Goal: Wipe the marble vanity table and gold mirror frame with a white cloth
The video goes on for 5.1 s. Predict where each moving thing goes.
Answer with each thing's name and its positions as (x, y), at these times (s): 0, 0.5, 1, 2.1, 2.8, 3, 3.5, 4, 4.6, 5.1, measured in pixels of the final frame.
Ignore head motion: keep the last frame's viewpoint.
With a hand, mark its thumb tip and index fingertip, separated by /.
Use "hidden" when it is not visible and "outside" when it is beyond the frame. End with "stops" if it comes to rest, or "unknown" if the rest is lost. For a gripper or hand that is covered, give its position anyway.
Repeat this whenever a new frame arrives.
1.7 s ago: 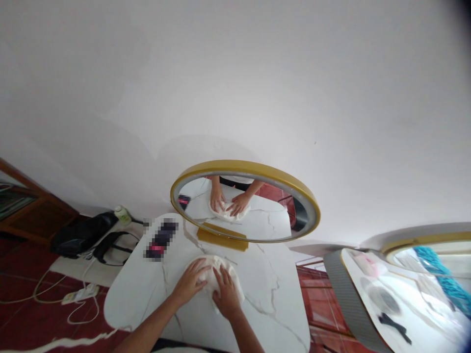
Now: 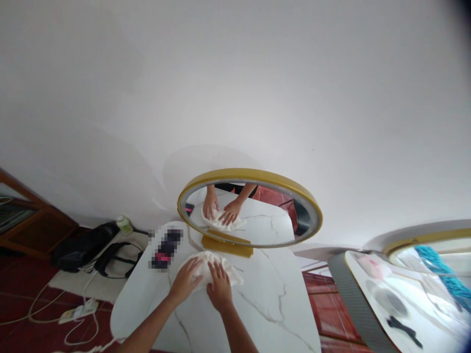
white cloth: (208, 267) (227, 319) (243, 299) (276, 331) (281, 263) (286, 257) (296, 277) (303, 337) (290, 261) (296, 293)
left hand: (201, 275)/(203, 261) (214, 340)/(217, 311) (232, 315)/(235, 293) outside/(269, 326) (271, 266)/(272, 252) (276, 260)/(277, 247) (288, 285)/(286, 268) outside/(293, 329) (279, 264)/(282, 252) (282, 301)/(288, 282)
right hand: (213, 286)/(210, 263) (227, 349)/(226, 318) (246, 324)/(243, 296) (275, 348)/(274, 328) (287, 274)/(281, 255) (291, 267)/(286, 250) (304, 291)/(297, 270) unknown

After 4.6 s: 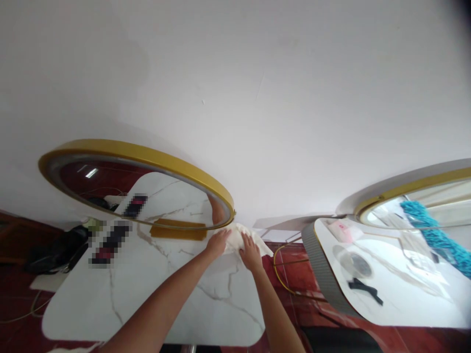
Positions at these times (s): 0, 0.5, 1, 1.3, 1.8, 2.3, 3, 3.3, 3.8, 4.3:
white cloth: (238, 239) (237, 272) (233, 297) (230, 251) (229, 248) (225, 311) (237, 235) (237, 248) (233, 319) (242, 252)
left hand: (225, 244)/(231, 231) (219, 282)/(230, 263) (204, 305)/(220, 288) (210, 260)/(221, 245) (212, 258)/(220, 242) (197, 331)/(211, 303) (218, 242)/(226, 226) (220, 258)/(227, 241) (206, 343)/(219, 316) (224, 262)/(233, 246)
right hand: (245, 251)/(244, 234) (245, 289)/(243, 268) (239, 318)/(236, 291) (236, 265)/(235, 247) (234, 261)/(234, 244) (230, 329)/(229, 303) (237, 244)/(240, 237) (242, 260)/(242, 246) (237, 336)/(241, 313) (250, 266)/(249, 249)

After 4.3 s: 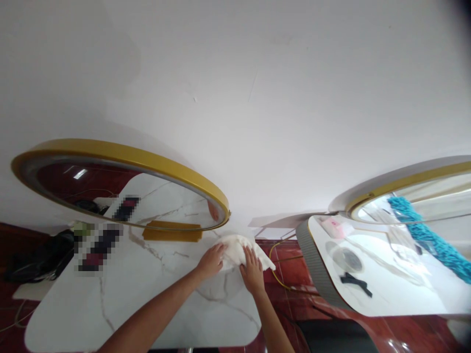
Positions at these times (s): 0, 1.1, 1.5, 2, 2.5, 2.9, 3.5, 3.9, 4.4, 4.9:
white cloth: (238, 252) (233, 312) (233, 251) (232, 250) (229, 314) (227, 255) (226, 253) (222, 320) (192, 293) (176, 274)
left hand: (220, 263)/(228, 246) (208, 333)/(224, 308) (215, 257)/(225, 246) (213, 260)/(224, 243) (199, 340)/(216, 310) (205, 264)/(217, 250) (209, 263)/(215, 245) (196, 350)/(208, 315) (164, 315)/(176, 291) (153, 288)/(163, 269)
right hand: (246, 266)/(245, 248) (240, 326)/(244, 304) (241, 263)/(240, 245) (240, 262)/(240, 245) (234, 334)/(237, 307) (233, 270)/(234, 252) (232, 266)/(233, 249) (224, 337)/(230, 313) (198, 313)/(196, 289) (181, 289)/(183, 266)

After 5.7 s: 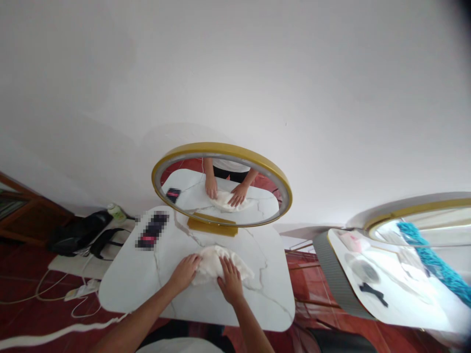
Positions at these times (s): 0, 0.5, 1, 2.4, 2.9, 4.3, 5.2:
white cloth: (216, 265) (213, 257) (206, 293) (194, 277) (194, 247) (205, 273) (219, 249)
left hand: (193, 271)/(203, 259) (193, 267)/(201, 252) (179, 309)/(191, 288) (169, 289)/(181, 272) (174, 253)/(183, 240) (182, 284)/(192, 267) (201, 258)/(207, 244)
right hand: (222, 279)/(221, 258) (219, 273)/(219, 253) (210, 318)/(212, 286) (198, 295)/(201, 268) (196, 260)/(201, 242) (211, 290)/(213, 268) (226, 264)/(226, 245)

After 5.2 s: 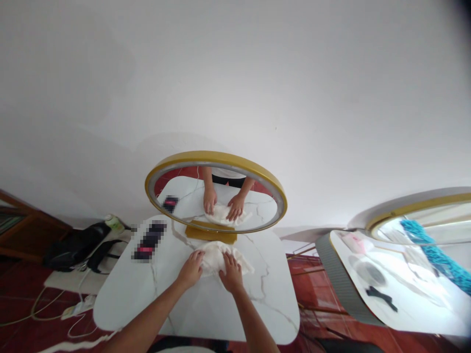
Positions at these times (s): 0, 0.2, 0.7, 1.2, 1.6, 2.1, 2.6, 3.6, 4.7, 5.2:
white cloth: (217, 258) (218, 276) (220, 296) (224, 260) (222, 296) (198, 284) (170, 267) (164, 275) (165, 278) (166, 269)
left hand: (198, 268)/(206, 253) (196, 292)/(204, 274) (197, 312)/(207, 291) (202, 273)/(212, 256) (195, 314)/(209, 291) (176, 281)/(187, 267) (170, 265)/(173, 251) (161, 272)/(169, 255) (161, 279)/(169, 261) (166, 262)/(174, 247)
right hand: (225, 273)/(224, 253) (226, 296)/(224, 273) (230, 312)/(228, 286) (233, 273)/(231, 255) (232, 317)/(230, 290) (206, 304)/(209, 278) (165, 286)/(179, 266) (162, 297)/(171, 271) unknown

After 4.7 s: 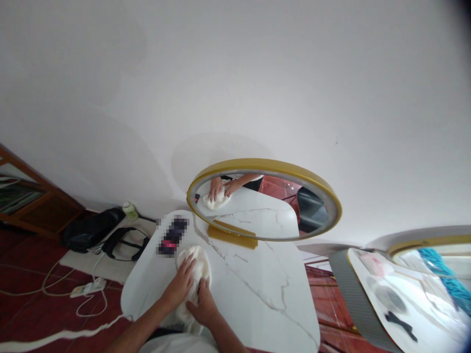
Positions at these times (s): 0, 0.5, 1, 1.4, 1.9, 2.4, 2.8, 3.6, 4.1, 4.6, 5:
white cloth: (193, 277) (194, 268) (196, 258) (206, 283) (210, 300) (162, 291) (188, 299) (191, 295) (171, 289) (210, 306) (200, 283)
left hand: (189, 277)/(197, 260) (193, 261)/(201, 246) (196, 251)/(203, 238) (202, 274)/(200, 263) (200, 295)/(194, 286) (152, 287)/(145, 284) (176, 298)/(169, 294) (180, 299)/(186, 281) (158, 291)/(164, 274) (197, 311)/(204, 291) (197, 276)/(207, 264)

